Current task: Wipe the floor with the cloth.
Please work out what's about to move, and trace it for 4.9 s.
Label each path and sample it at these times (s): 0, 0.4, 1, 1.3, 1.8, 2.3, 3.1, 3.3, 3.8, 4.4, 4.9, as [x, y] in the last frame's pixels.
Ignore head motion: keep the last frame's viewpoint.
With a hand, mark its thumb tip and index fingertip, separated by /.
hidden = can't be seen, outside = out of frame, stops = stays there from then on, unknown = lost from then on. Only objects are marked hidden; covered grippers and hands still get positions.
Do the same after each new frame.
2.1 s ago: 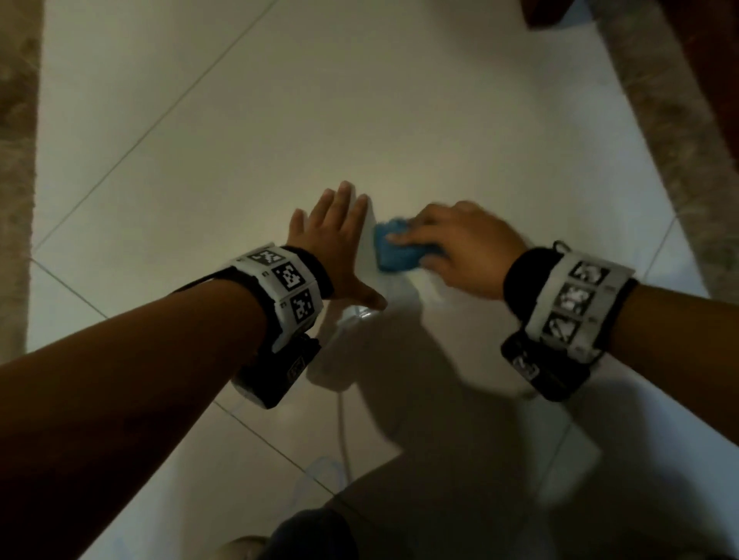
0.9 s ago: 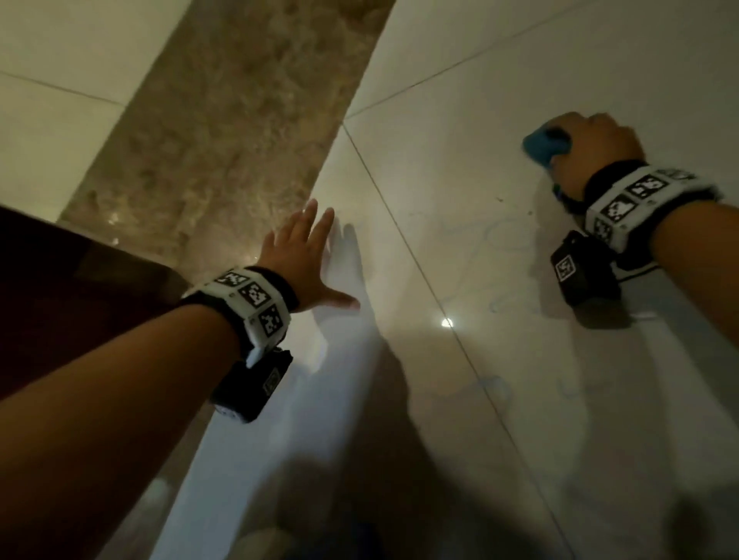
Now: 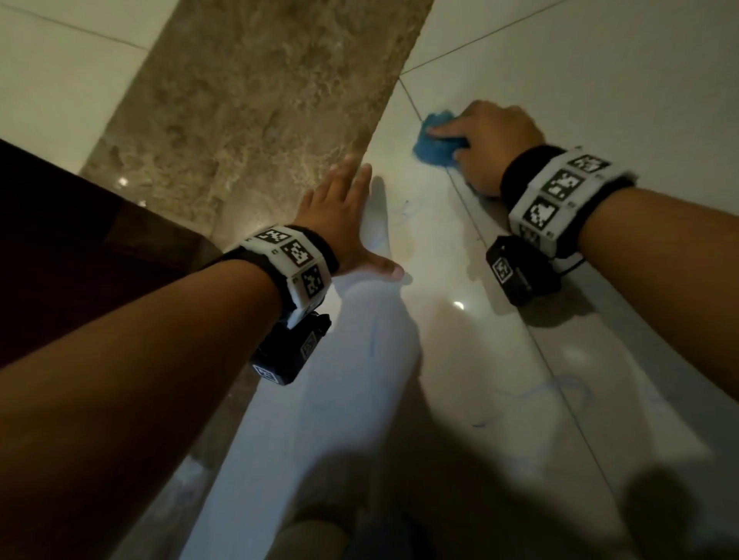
blue cloth: [439, 141] [411, 154] [382, 233] [384, 202] [376, 251] [384, 254] [437, 225] [432, 236] [440, 242] [509, 161] [506, 180]
left hand: [405, 275]/[365, 166] [389, 297]/[362, 182] [389, 296]/[360, 182] [387, 296]/[359, 181] [386, 296]/[359, 181] [386, 297]/[359, 182] [429, 317]/[413, 191] stops
right hand: [446, 149]/[430, 126] [423, 162]/[403, 138] [385, 241]/[367, 218] [396, 214]/[371, 195] [391, 250]/[359, 237] [404, 253]/[372, 234] [443, 242]/[429, 205] [448, 254]/[416, 227] [460, 243]/[432, 227] [520, 183]/[500, 157] [518, 202]/[494, 178]

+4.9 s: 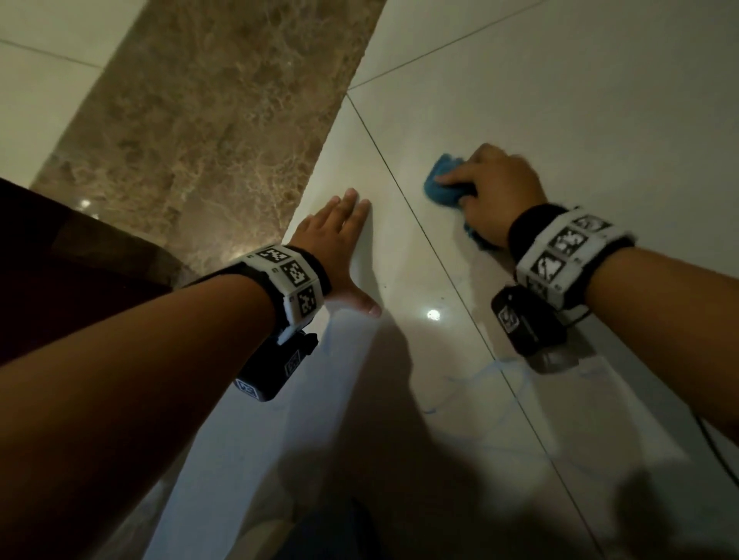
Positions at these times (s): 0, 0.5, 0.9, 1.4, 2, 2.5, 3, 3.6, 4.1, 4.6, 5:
blue cloth: [447, 182] [413, 237] [452, 205] [441, 245] [451, 241] [480, 203] [469, 226] [464, 207] [560, 184] [562, 187] [529, 233]
left hand: [378, 313]/[364, 196] [387, 309]/[374, 191] [444, 321]/[428, 200] [444, 317]/[426, 196] [441, 318]/[427, 199] [439, 318]/[427, 198] [441, 317]/[429, 197] [457, 309]/[443, 190] [475, 317]/[476, 194] [478, 322]/[485, 201] [479, 323]/[487, 204]
right hand: [458, 202]/[436, 181] [425, 254]/[401, 234] [467, 223]/[443, 200] [453, 257]/[426, 242] [470, 246]/[440, 232] [499, 220]/[472, 195] [495, 236]/[463, 215] [492, 221]/[458, 207] [591, 207]/[562, 177] [584, 209]/[561, 179] [560, 251]/[530, 222]

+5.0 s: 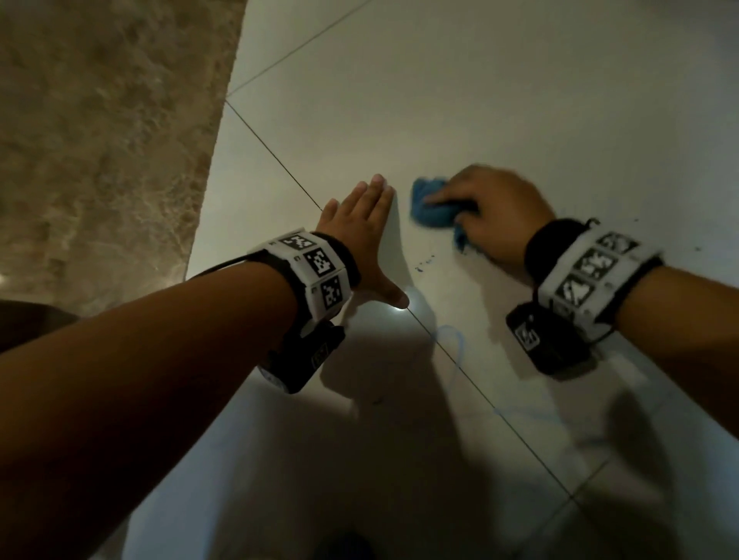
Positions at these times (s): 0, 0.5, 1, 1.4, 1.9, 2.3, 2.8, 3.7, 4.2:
blue cloth: [434, 203] [431, 193] [441, 172] [427, 196] [441, 195] [451, 191] [513, 154] [550, 154] [542, 173]
left hand: [408, 301]/[390, 183] [408, 302]/[386, 189] [401, 308]/[385, 191] [402, 308]/[386, 189] [402, 309]/[384, 190] [426, 302]/[407, 182] [436, 259]/[407, 173] [455, 308]/[430, 191] [452, 321]/[430, 197]
right hand: [466, 213]/[433, 192] [462, 206]/[425, 189] [468, 189]/[431, 169] [462, 205]/[420, 192] [468, 209]/[435, 184] [479, 205]/[444, 186] [530, 175]/[505, 153] [562, 179]/[548, 149] [548, 201]/[533, 167]

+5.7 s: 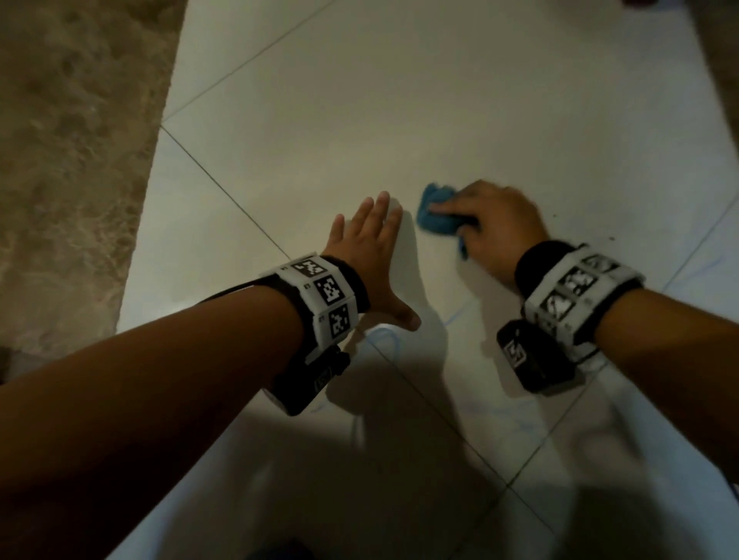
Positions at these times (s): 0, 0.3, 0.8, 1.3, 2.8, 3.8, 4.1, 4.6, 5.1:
blue cloth: [440, 210] [493, 185] [465, 222] [426, 266] [516, 190] [475, 227] [552, 206] [515, 215] [504, 239]
left hand: [421, 323]/[397, 202] [424, 324]/[407, 201] [424, 324]/[408, 201] [424, 323]/[408, 203] [430, 340]/[421, 223] [459, 334]/[448, 209] [472, 337]/[467, 214] [467, 340]/[462, 216] [470, 344]/[461, 221]
right hand: [465, 231]/[434, 207] [520, 206]/[494, 182] [495, 236]/[465, 218] [454, 272]/[422, 250] [534, 212]/[510, 185] [505, 242]/[475, 212] [559, 234]/[540, 203] [528, 242]/[506, 214] [520, 262]/[493, 235]

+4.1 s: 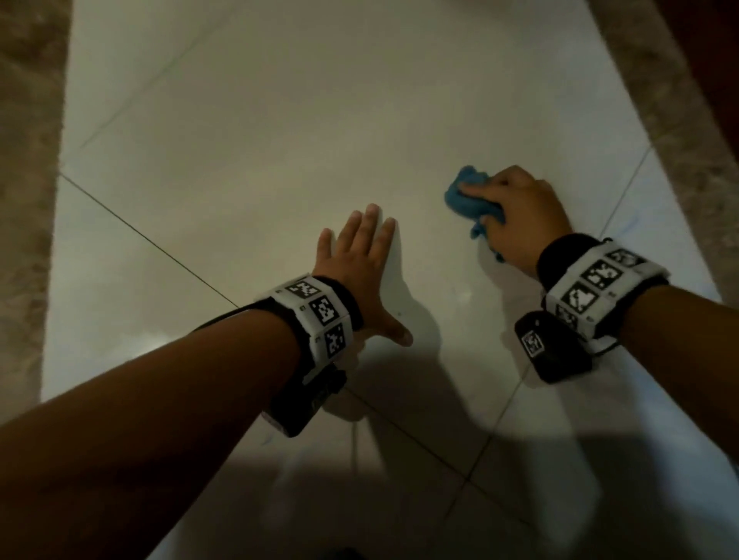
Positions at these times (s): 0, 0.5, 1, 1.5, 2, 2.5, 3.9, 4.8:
blue cloth: [470, 195] [434, 210] [427, 236] [409, 247] [404, 277] [406, 283] [477, 199] [516, 197]
left hand: [411, 338]/[390, 216] [407, 342]/[385, 218] [409, 346]/[385, 224] [407, 349]/[382, 225] [407, 348]/[382, 226] [406, 348]/[382, 226] [434, 329]/[416, 209] [434, 329]/[417, 209]
right hand: [482, 221]/[459, 194] [451, 234]/[426, 210] [446, 256]/[416, 233] [428, 266]/[398, 241] [427, 290]/[394, 270] [431, 294]/[399, 271] [492, 220]/[468, 196] [529, 221]/[510, 190]

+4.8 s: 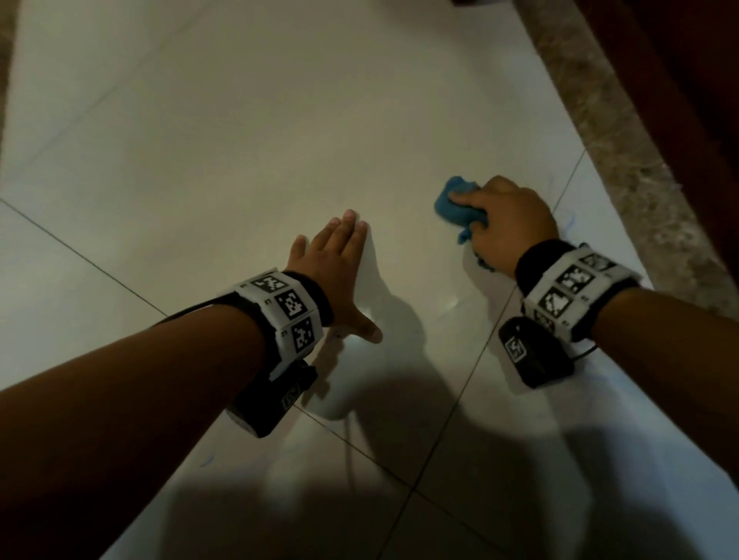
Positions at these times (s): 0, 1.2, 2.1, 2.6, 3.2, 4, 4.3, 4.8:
blue cloth: [458, 203] [384, 285] [449, 229] [472, 214] [493, 192] [483, 222] [503, 208] [468, 229]
left hand: [381, 337]/[362, 219] [388, 333]/[363, 218] [441, 318]/[424, 203] [441, 318]/[425, 202] [440, 319]/[423, 203] [440, 319]/[422, 206] [440, 319]/[421, 209] [439, 318]/[419, 211]
right hand: [472, 226]/[453, 197] [413, 286]/[378, 271] [476, 238]/[443, 223] [495, 231]/[470, 209] [509, 212]/[488, 189] [516, 236]/[488, 215] [516, 233]/[498, 208] [486, 248]/[461, 224]

